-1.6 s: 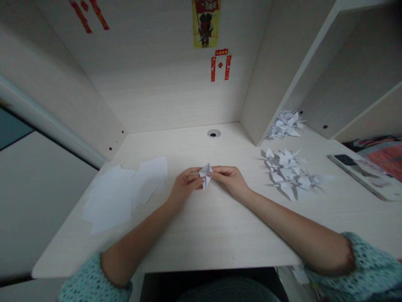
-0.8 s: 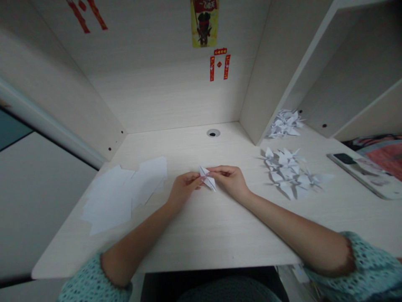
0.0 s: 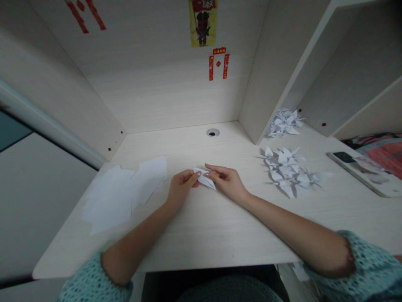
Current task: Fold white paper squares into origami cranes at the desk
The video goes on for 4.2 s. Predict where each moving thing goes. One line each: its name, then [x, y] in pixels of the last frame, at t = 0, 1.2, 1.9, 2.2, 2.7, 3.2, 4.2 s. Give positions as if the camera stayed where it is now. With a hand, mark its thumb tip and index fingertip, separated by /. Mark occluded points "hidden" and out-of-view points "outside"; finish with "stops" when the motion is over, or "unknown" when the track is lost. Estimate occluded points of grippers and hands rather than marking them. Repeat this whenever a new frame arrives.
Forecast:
left hand: [201, 174]/[202, 179] [196, 171]/[200, 171] [188, 166]/[193, 165] [205, 178]/[206, 173] [199, 171]/[201, 181] [194, 168]/[201, 172] [199, 173]/[201, 178]
right hand: [207, 175]/[204, 167] [201, 184]/[203, 193] [202, 184]/[203, 193] stops

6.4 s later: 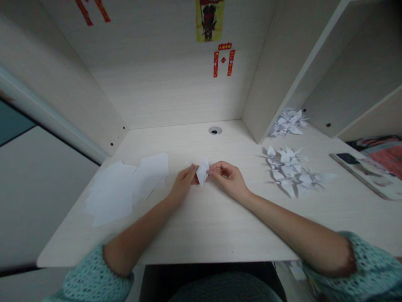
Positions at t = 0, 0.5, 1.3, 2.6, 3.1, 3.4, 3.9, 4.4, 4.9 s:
left hand: [196, 164]/[207, 171] [202, 168]/[205, 168] [199, 168]/[204, 169] [198, 166]/[199, 159] [206, 174]/[201, 160] [208, 176]/[202, 160] [204, 172]/[199, 159] [209, 176]/[208, 165] [213, 184]/[210, 173]
right hand: [209, 172]/[210, 172] [207, 178]/[204, 172] [211, 174]/[209, 171] [208, 179]/[202, 171] [208, 174]/[208, 175] [205, 177]/[208, 178] [208, 174]/[208, 175] [214, 175]/[212, 173] [215, 177]/[206, 171]

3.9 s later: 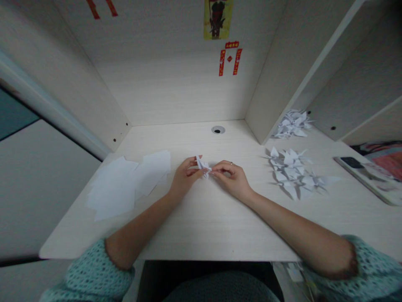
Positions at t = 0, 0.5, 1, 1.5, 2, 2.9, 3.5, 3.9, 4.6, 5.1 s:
partly folded white paper crane: [203, 167] [208, 171] [211, 175] [209, 172] [207, 166] [214, 174] [207, 166] stops
left hand: [207, 170]/[202, 157] [212, 175]/[210, 164] [216, 182]/[213, 172] [211, 177]/[210, 165] [208, 171]/[205, 156] [215, 181]/[215, 172] [206, 171]/[206, 157] [210, 175]/[207, 158] [211, 177]/[212, 171] [207, 173]/[212, 171]
right hand: [211, 172]/[210, 173] [217, 174]/[215, 172] [217, 176]/[209, 169] [219, 169]/[215, 168] [221, 167]/[215, 163] [218, 173]/[211, 166] [220, 172]/[209, 157] [220, 171]/[210, 157] [213, 173]/[210, 159] [213, 173]/[210, 160]

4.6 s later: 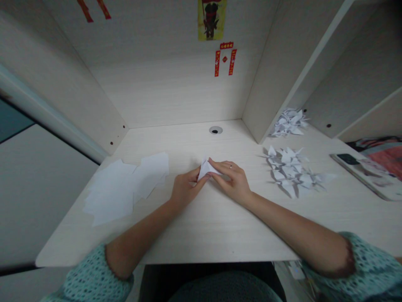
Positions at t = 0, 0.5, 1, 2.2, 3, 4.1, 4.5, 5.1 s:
left hand: [209, 178]/[210, 172] [205, 174]/[210, 172] [207, 177]/[208, 168] [196, 168]/[200, 160] [207, 180]/[208, 173] [206, 179]/[210, 173] [203, 179]/[210, 174] [211, 178]/[213, 180]

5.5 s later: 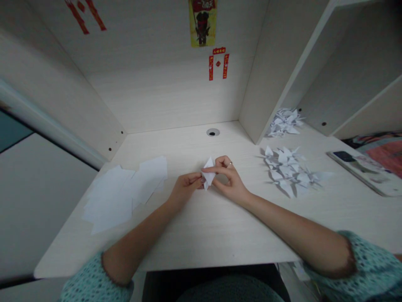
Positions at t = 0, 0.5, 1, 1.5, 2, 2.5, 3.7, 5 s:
left hand: [207, 179]/[212, 179] [207, 179]/[210, 177] [201, 175]/[205, 170] [204, 179]/[204, 172] [204, 179]/[204, 173] [202, 177]/[202, 170] [204, 177]/[204, 183] [200, 173]/[200, 178]
right hand: [210, 177]/[202, 170] [207, 178]/[200, 171] [206, 178]/[201, 166] [209, 176]/[203, 168] [209, 175]/[209, 172] [209, 176]/[208, 174] [208, 174]/[207, 170] [205, 177]/[206, 182]

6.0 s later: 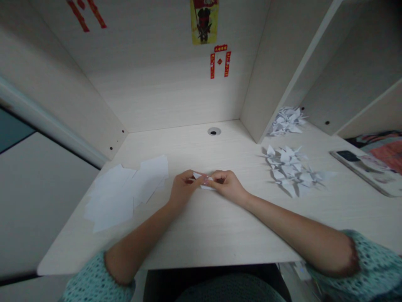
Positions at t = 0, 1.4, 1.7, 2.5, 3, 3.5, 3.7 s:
partly folded white paper crane: [204, 180] [206, 171] [210, 178] [209, 178] [209, 179] [209, 180] [204, 173]
left hand: [206, 177]/[206, 178] [204, 174]/[205, 180] [208, 178]/[206, 187] [209, 179]/[209, 185] [211, 182]/[207, 191] [210, 180]/[205, 192] [204, 174]/[199, 186]
right hand: [203, 183]/[206, 188] [209, 172]/[207, 181] [209, 173]/[206, 180] [210, 172]/[208, 174] [211, 171]/[209, 175] [214, 169]/[211, 170] [212, 170]/[208, 168]

